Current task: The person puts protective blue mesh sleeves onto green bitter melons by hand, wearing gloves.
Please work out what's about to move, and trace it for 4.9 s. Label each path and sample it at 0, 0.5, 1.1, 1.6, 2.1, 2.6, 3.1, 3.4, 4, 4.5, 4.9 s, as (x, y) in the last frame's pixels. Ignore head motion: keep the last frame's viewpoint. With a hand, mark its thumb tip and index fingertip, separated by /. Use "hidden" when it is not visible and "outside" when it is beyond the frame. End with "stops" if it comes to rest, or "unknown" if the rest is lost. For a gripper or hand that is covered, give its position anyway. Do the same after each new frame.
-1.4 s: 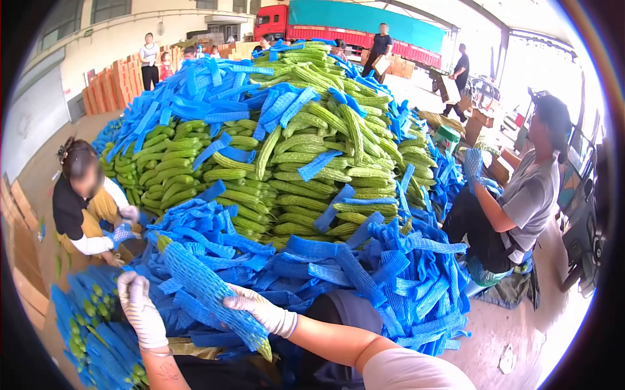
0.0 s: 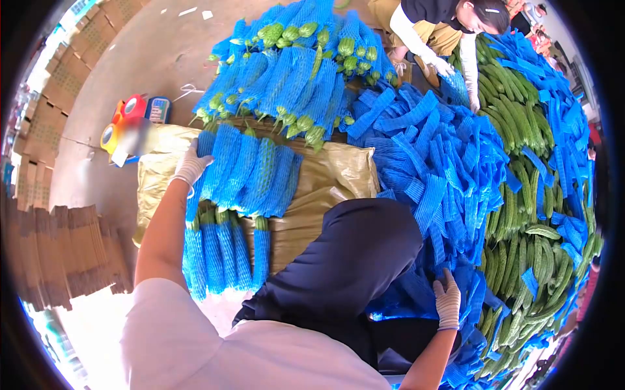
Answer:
bitter melon in blue mesh sleeve: (199, 171) (226, 153) hidden hidden hidden hidden hidden hidden hidden hidden hidden
blue mesh sleeve: (430, 203) (430, 203) (486, 248) (506, 251) (505, 240) (499, 229) (490, 229) (486, 254) (483, 257) (487, 244) (490, 245)
left hand: (213, 159)/(197, 139) (250, 150)/(242, 122) (494, 283)/(513, 259) (498, 285)/(499, 275) (496, 273)/(497, 264) (489, 264)/(489, 260) (485, 265)/(486, 258) (496, 253)/(497, 253) (474, 273)/(480, 266) (464, 247)/(473, 239) (489, 245)/(500, 240)
right hand: (436, 284)/(444, 270) (426, 258)/(434, 243) (507, 256)/(497, 240) (505, 281)/(505, 258) (504, 273)/(503, 252) (499, 272)/(503, 250) (496, 274)/(494, 251) (488, 268)/(491, 256) (488, 266)/(490, 262) (486, 277)/(486, 273) (472, 293)/(472, 287)

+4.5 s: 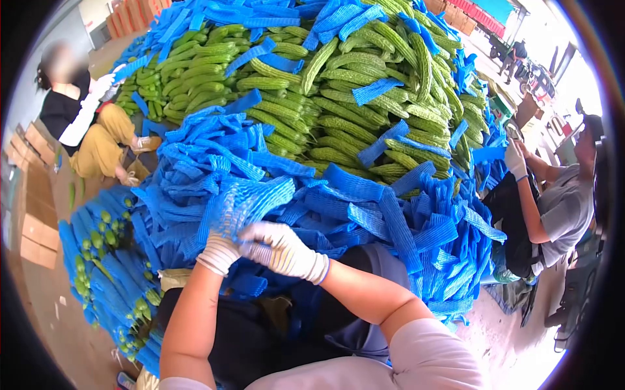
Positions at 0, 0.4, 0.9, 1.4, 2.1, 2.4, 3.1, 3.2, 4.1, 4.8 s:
blue mesh sleeve: (244, 205) (225, 221) (222, 238) (237, 237) (226, 249) (223, 250) (270, 200) (277, 206) (232, 233) (243, 265)
green bitter melon: hidden hidden (387, 169) (402, 163) (255, 179) (236, 192) (271, 179) (274, 180) (229, 223) (245, 247)
left hand: (247, 227)/(245, 210) (239, 207)/(242, 186) (232, 199)/(238, 175) (260, 203)/(256, 186) (254, 211)/(257, 194) (241, 209)/(235, 191) (286, 261)/(287, 235) (287, 274)/(288, 255) (208, 213)/(209, 199) (238, 226)/(248, 212)
right hand: (243, 252)/(242, 247) (235, 295)/(229, 291) (384, 149)/(387, 145) (404, 175)/(409, 162) (253, 209)/(268, 165) (239, 211)/(240, 209) (287, 183)/(265, 182) (288, 187)/(275, 182) (237, 255)/(236, 212) (262, 240)/(268, 229)

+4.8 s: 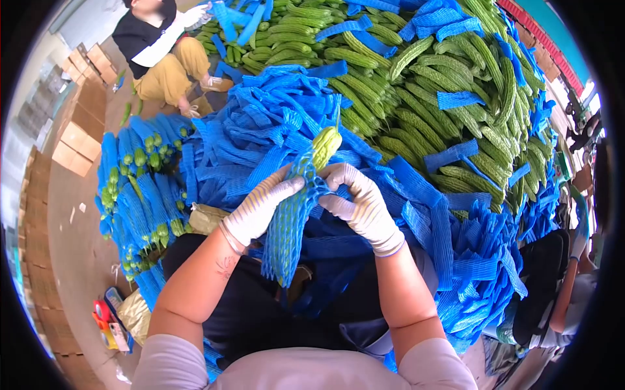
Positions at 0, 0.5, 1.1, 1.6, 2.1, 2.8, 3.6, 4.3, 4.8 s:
blue mesh sleeve: (290, 219) (283, 216) (128, 204) (153, 305) (152, 299) hidden hidden hidden hidden
green bitter melon: (298, 203) (290, 208) (127, 200) (155, 304) (153, 298) hidden hidden hidden hidden
blue mesh sleeve: hidden hidden hidden hidden hidden (297, 185) (343, 127) (315, 155) (319, 155)
left hand: (301, 178)/(313, 169) (302, 187)/(313, 169) (105, 172)/(129, 168) (152, 297)/(139, 291) (158, 293)/(142, 287) (266, 165)/(257, 136) (339, 204)/(334, 179) (308, 186)/(316, 178) (301, 173)/(309, 158)
right hand: (319, 201)/(330, 192) (326, 201)/(318, 201) (366, 151)/(362, 145) (338, 171)/(345, 157) (325, 184)/(327, 174) (290, 190)/(289, 189) (347, 160)/(331, 167) (306, 203)/(312, 169) (339, 169)/(340, 153)

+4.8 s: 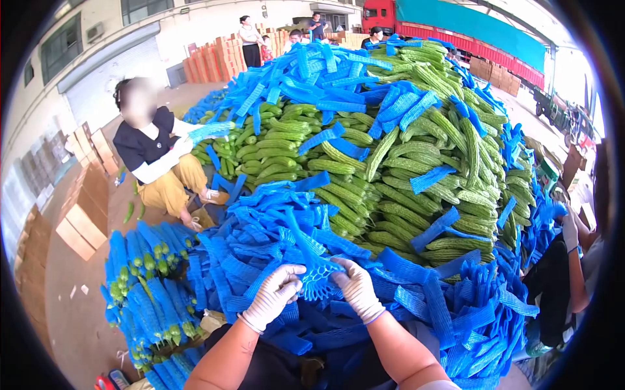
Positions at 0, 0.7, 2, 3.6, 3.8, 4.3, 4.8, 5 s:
blue mesh sleeve: (312, 268) (319, 276) (322, 280) (291, 306) (292, 304) (288, 303) (264, 314) (271, 311)
green bitter melon: hidden hidden hidden (439, 230) (439, 226) (435, 242) (372, 275) (369, 268)
left hand: (299, 285)/(304, 272) (344, 319)/(352, 299) (303, 289)/(306, 282) (312, 264)/(317, 268) (320, 264)/(322, 271) (313, 261)/(321, 269) (308, 305)/(315, 286) (312, 301)/(313, 285)
right hand: (330, 276)/(330, 262) (320, 287)/(317, 280) (311, 296)/(309, 292) (426, 253)/(443, 239) (426, 254)/(441, 240) (474, 249)/(458, 245) (458, 253)/(411, 248) (410, 258)/(373, 243)

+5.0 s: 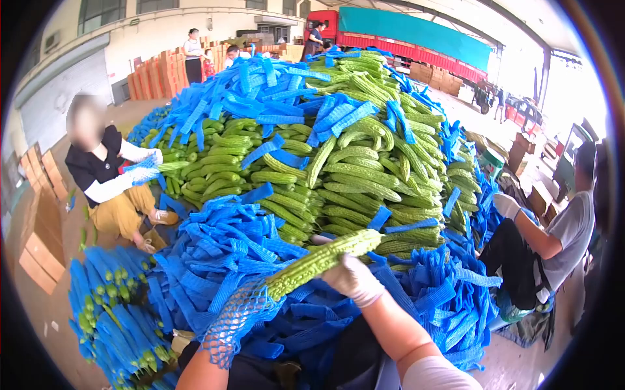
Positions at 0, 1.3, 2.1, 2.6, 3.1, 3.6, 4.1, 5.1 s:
blue mesh sleeve: (237, 317) (268, 297) (262, 264) (297, 274) (268, 300) (263, 309) (267, 304) hidden
green bitter melon: (320, 263) (285, 282) (264, 262) (299, 287) (267, 299) (263, 309) (271, 308) hidden
left hand: (274, 302)/(272, 287) (264, 294)/(271, 282) (224, 284)/(229, 268) (301, 331)/(302, 314) (238, 281)/(225, 259) (225, 273)/(225, 270) (229, 276)/(230, 265) (98, 352)/(97, 339)
right hand: (357, 248)/(320, 240) (284, 257)/(284, 258) (294, 266)/(289, 263) (299, 266)/(289, 265) (278, 314)/(260, 294) (267, 323)/(255, 293) (267, 313)/(254, 291) (272, 286)/(261, 283)

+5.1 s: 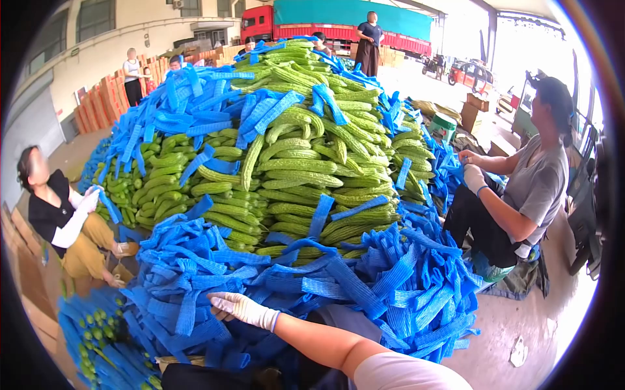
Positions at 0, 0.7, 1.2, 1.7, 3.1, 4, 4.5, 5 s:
left hand: (92, 388)/(89, 377) (120, 372)/(126, 360) (122, 367)/(131, 357) (125, 366)/(136, 357) (122, 363)/(143, 356) (122, 361)/(142, 355) unknown
right hand: (214, 300)/(206, 299) (214, 320)/(211, 312) (218, 324)/(214, 314) (221, 327)/(216, 316) (227, 337)/(222, 326) (230, 338)/(227, 328) unknown

